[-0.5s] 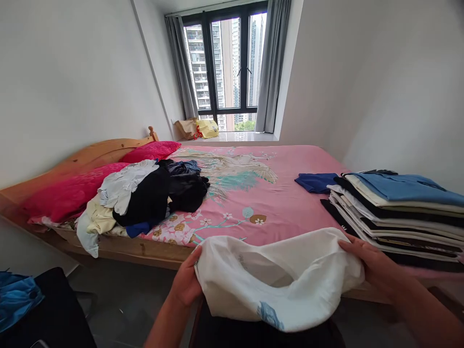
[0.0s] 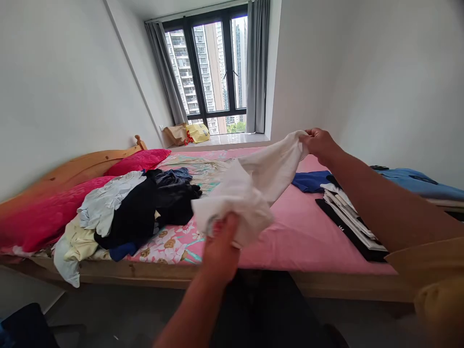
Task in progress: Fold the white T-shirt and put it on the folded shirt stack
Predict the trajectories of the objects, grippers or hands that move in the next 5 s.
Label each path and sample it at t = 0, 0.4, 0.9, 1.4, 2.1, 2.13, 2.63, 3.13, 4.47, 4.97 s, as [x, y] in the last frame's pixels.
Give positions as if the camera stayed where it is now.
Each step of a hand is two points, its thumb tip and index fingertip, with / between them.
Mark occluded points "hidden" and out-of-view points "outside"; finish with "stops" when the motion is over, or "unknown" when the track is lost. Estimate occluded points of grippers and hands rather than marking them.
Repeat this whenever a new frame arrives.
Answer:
white printed T-shirt: [250, 189] [257, 222] [258, 218] [253, 216] [247, 223] [247, 224] [246, 225] [250, 228] [291, 291] [327, 277]
left hand: [261, 214]/[257, 199] [285, 283]/[286, 277] [214, 232]/[211, 233] [205, 221]/[204, 224] [190, 250]/[187, 251] [191, 250]/[187, 251] [189, 249]/[188, 252] [192, 251]/[191, 251] unknown
right hand: [298, 138]/[300, 135] [336, 245]/[335, 244] [305, 263]/[303, 261] [286, 252]/[282, 244] [285, 250]/[284, 255] [286, 251]/[285, 255] [280, 248]/[277, 248] [295, 283]/[290, 276] outside outside

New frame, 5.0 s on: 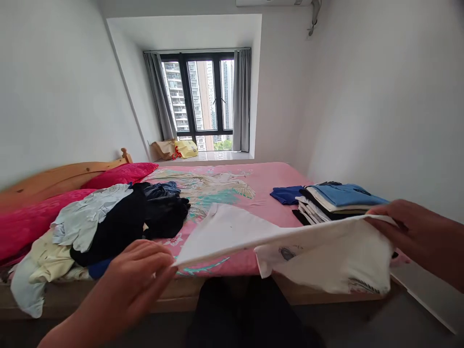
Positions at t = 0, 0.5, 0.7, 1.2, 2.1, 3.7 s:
white printed T-shirt: [286, 246] [322, 261] [269, 242] [240, 258] [243, 261] [247, 224]
left hand: [172, 276]/[169, 278] [253, 314]/[252, 331] [221, 293]/[222, 306] [206, 314]/[205, 317] [203, 322]/[199, 307] [163, 178]/[166, 168]

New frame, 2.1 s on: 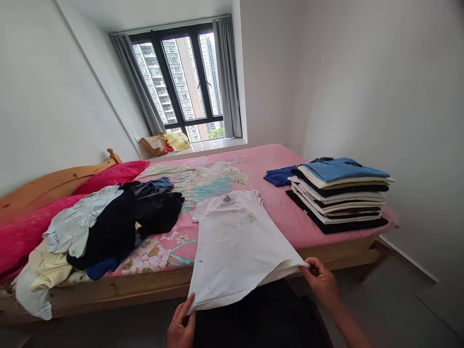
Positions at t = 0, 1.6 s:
white printed T-shirt: [238, 246] [232, 212]
left hand: [197, 308]/[195, 294] [119, 179]/[126, 167]
right hand: [301, 264]/[306, 267] [312, 134]/[299, 131]

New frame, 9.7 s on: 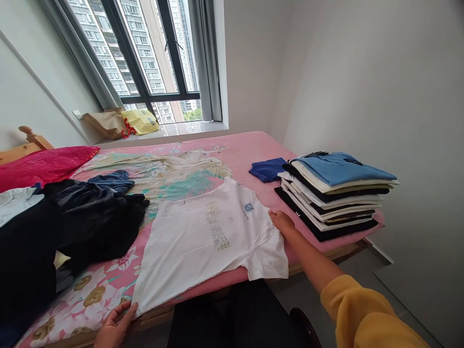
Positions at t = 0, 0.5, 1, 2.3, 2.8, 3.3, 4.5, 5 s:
white printed T-shirt: [210, 237] [213, 237] [212, 242] [223, 242] [220, 237] [218, 246] [216, 234] [214, 235]
left hand: [137, 304]/[131, 302] [139, 304]/[133, 302] [135, 311]/[129, 304] [169, 211]/[167, 209] [172, 207]/[169, 209] unknown
right hand: [270, 211]/[273, 219] [272, 215]/[275, 224] [281, 254]/[280, 261] unknown

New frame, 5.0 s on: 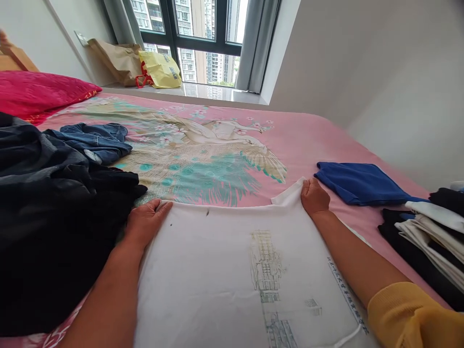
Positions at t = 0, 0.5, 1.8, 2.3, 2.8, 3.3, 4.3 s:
white printed T-shirt: [254, 285] [255, 283] [264, 325] stops
left hand: [172, 204]/[166, 213] [185, 200]/[185, 196] [197, 237]/[195, 214] [228, 240]/[223, 217] [174, 297]/[173, 257] [267, 329]/[253, 277] [336, 346]/[328, 305]
right hand: [306, 181]/[306, 184] [299, 181]/[300, 185] [314, 236]/[312, 217] [302, 238]/[299, 220] [364, 272]/[360, 247] [324, 310]/[311, 268] outside

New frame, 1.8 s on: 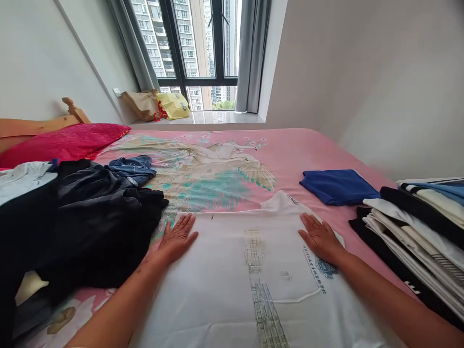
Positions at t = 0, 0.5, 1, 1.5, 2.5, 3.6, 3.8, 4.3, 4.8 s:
white printed T-shirt: [250, 282] [250, 282] [250, 282] [250, 282] [250, 282] [250, 282] [250, 282] [250, 282] [260, 293]
left hand: [206, 233]/[204, 218] [226, 232]/[224, 218] [192, 270]/[190, 246] [249, 281]/[243, 255] [291, 290]/[293, 271] unknown
right hand: [294, 230]/[293, 216] [280, 230]/[281, 218] [330, 254]/[329, 236] [290, 274]/[285, 250] outside/[295, 342] [355, 303]/[355, 275] [319, 346]/[313, 302] outside outside

